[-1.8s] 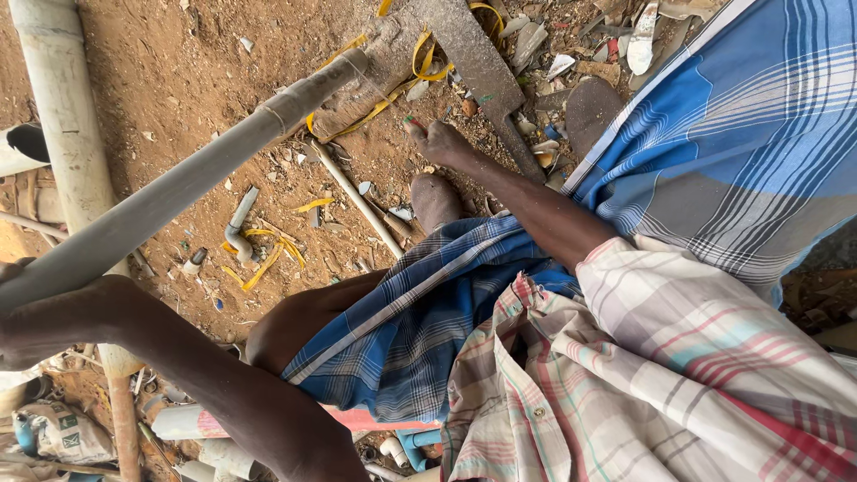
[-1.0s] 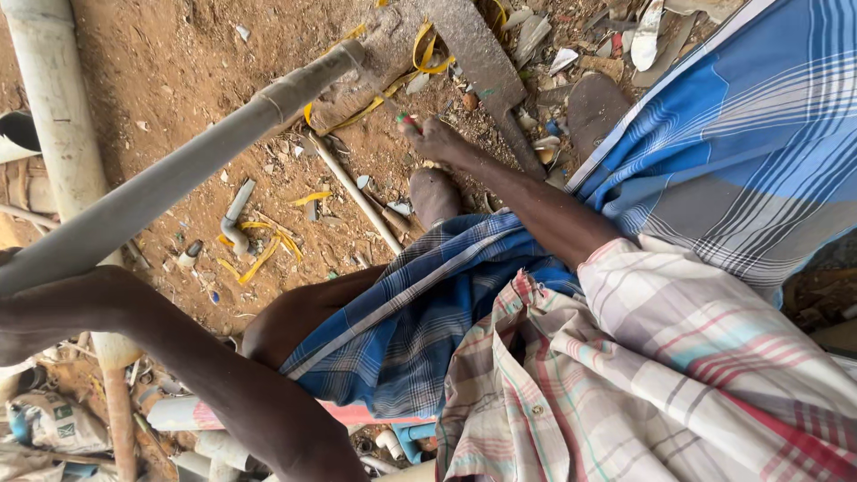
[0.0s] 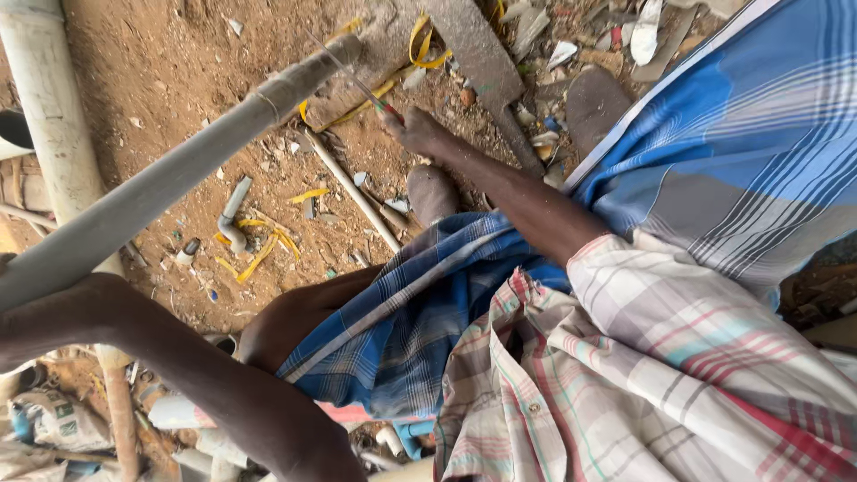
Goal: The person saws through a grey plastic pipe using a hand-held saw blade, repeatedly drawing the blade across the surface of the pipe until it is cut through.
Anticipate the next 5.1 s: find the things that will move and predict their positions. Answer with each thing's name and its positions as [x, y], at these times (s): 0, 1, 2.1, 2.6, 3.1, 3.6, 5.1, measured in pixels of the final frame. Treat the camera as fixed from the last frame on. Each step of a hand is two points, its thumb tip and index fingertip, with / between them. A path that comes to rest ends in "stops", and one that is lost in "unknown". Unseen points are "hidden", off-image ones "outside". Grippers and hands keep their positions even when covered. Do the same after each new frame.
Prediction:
long grey plastic pipe: [155, 186] [157, 197] [159, 172] [157, 173] [156, 174] [154, 195] [146, 201]
saw blade with red and green grip: [359, 86] [329, 98] [321, 91] [374, 97] [322, 97] [366, 91] [357, 92]
right hand: [381, 121]/[398, 138] [356, 127]/[379, 141] [354, 129]/[382, 146] [386, 122]/[404, 145] [361, 130]/[379, 152] [380, 122]/[401, 144] [383, 123]/[400, 141]

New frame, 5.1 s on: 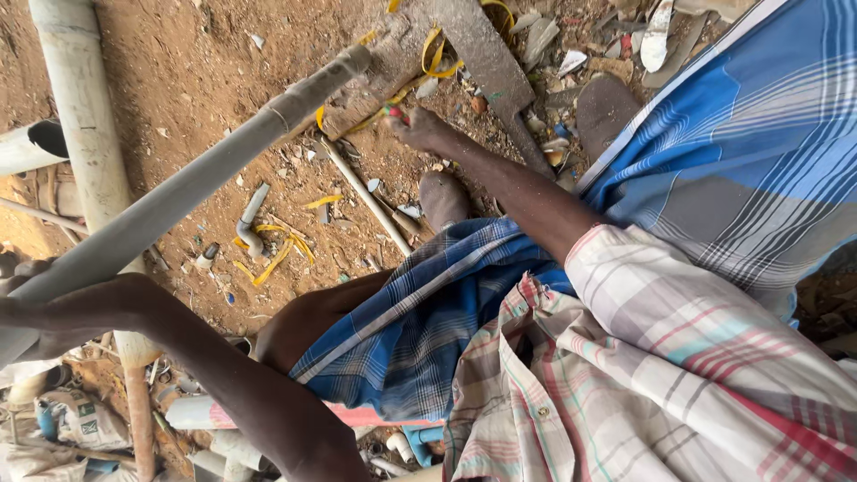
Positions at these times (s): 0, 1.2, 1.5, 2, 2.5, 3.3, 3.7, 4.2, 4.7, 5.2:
long grey plastic pipe: [171, 197] [175, 195] [184, 201] [173, 192] [174, 192] [179, 195] [182, 191] [180, 191] [181, 214] [177, 220]
saw blade with red and green grip: [370, 92] [361, 106] [388, 98] [344, 109] [359, 95] [366, 107] [370, 86] [358, 91] [352, 105] [385, 102]
left hand: outside/[20, 294] outside/[36, 277] [4, 321]/[28, 284] [11, 321]/[40, 274] outside/[29, 281] outside/[34, 280] outside/[25, 288] [12, 326]/[28, 301] [33, 308]/[22, 295] [16, 318]/[29, 306]
right hand: [395, 122]/[413, 139] [392, 130]/[411, 151] [406, 122]/[424, 145] [383, 137]/[405, 156] [386, 125]/[406, 135] [397, 121]/[416, 143] [399, 112]/[416, 137] [390, 113]/[413, 134] [390, 130]/[403, 140] [404, 131]/[429, 141]

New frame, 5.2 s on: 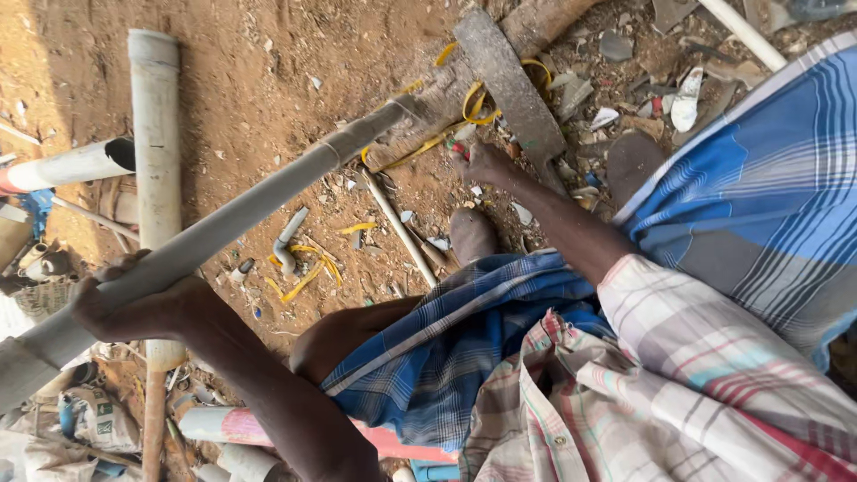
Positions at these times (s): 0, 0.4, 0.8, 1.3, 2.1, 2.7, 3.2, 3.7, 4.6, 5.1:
saw blade with red and green grip: [431, 129] [433, 130] [401, 134] [405, 133] [427, 130] [401, 133] [421, 139] [402, 137] [395, 140] [409, 138]
left hand: [86, 291]/[97, 281] [71, 293]/[84, 287] [70, 299]/[79, 293] [61, 286]/[65, 282] [54, 289]/[88, 279] [45, 303]/[72, 290] [57, 294]/[78, 285] [58, 297]/[77, 288] [53, 282]/[82, 275] [62, 285]/[78, 277]
right hand: [446, 157]/[468, 169] [442, 157]/[460, 175] [425, 161]/[443, 169] [427, 161]/[449, 178] [440, 155]/[457, 169] [429, 163]/[449, 178] [434, 164]/[452, 181] [428, 167]/[446, 180] [426, 171]/[444, 180] [428, 163]/[451, 179]

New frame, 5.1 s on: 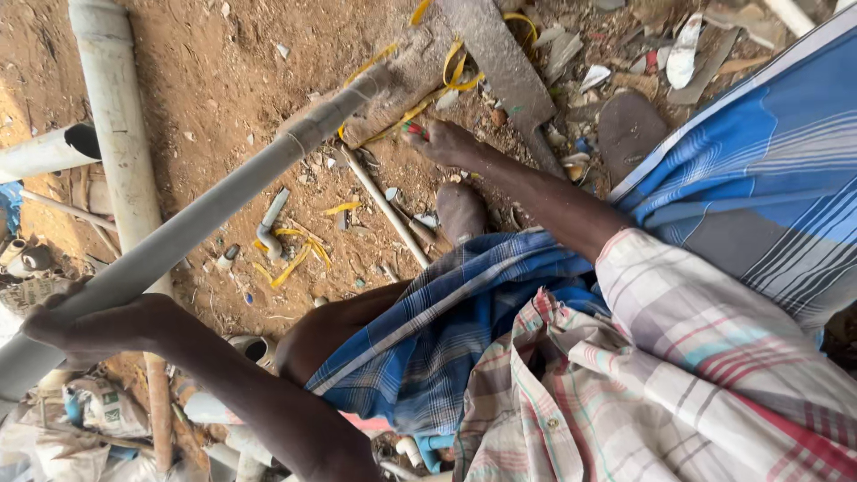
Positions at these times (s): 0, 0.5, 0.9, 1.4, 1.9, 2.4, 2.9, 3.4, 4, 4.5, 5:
saw blade with red and green grip: [384, 112] [404, 109] [397, 110] [383, 111] [364, 115] [403, 106] [392, 107] [363, 114] [405, 113] [408, 109] [408, 103]
left hand: [31, 318]/[49, 306] [21, 323]/[44, 304] [21, 320]/[52, 310] [24, 318]/[47, 308] [25, 317]/[43, 302] [36, 322]/[54, 311] [40, 321]/[34, 308] [1, 360]/[31, 314] [13, 356]/[25, 317] [20, 350]/[24, 307] [10, 350]/[18, 313]
right hand: [407, 138]/[433, 152] [418, 132]/[442, 150] [418, 136]/[441, 152] [412, 138]/[437, 152] [402, 139]/[425, 150] [418, 129]/[438, 142] [414, 136]/[435, 152] [399, 143]/[421, 157] [419, 137]/[440, 156] [428, 134]/[448, 154] [425, 131]/[447, 151]

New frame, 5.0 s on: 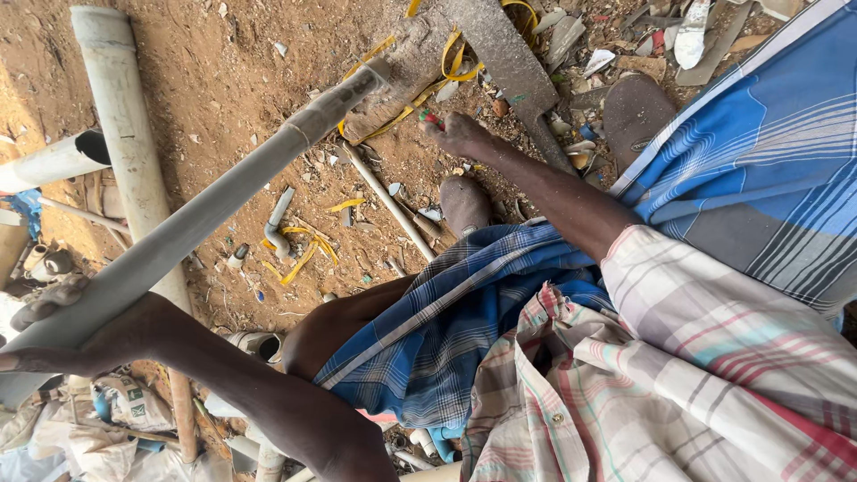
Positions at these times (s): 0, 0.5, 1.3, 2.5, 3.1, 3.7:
long grey plastic pipe: [204, 213] [203, 214] [196, 271] [206, 207] [198, 217] [181, 225]
saw blade with red and green grip: [403, 98] [388, 103] [412, 146] [399, 94] outside outside
left hand: [10, 359]/[17, 322] [32, 329]/[16, 315] [78, 354]/[60, 331] [108, 241]/[95, 256] [92, 198]/[77, 225] [71, 215]/[63, 238]
right hand: [421, 126]/[444, 145] [413, 131]/[436, 148] [421, 167]/[443, 181] [409, 108]/[446, 113] outside outside

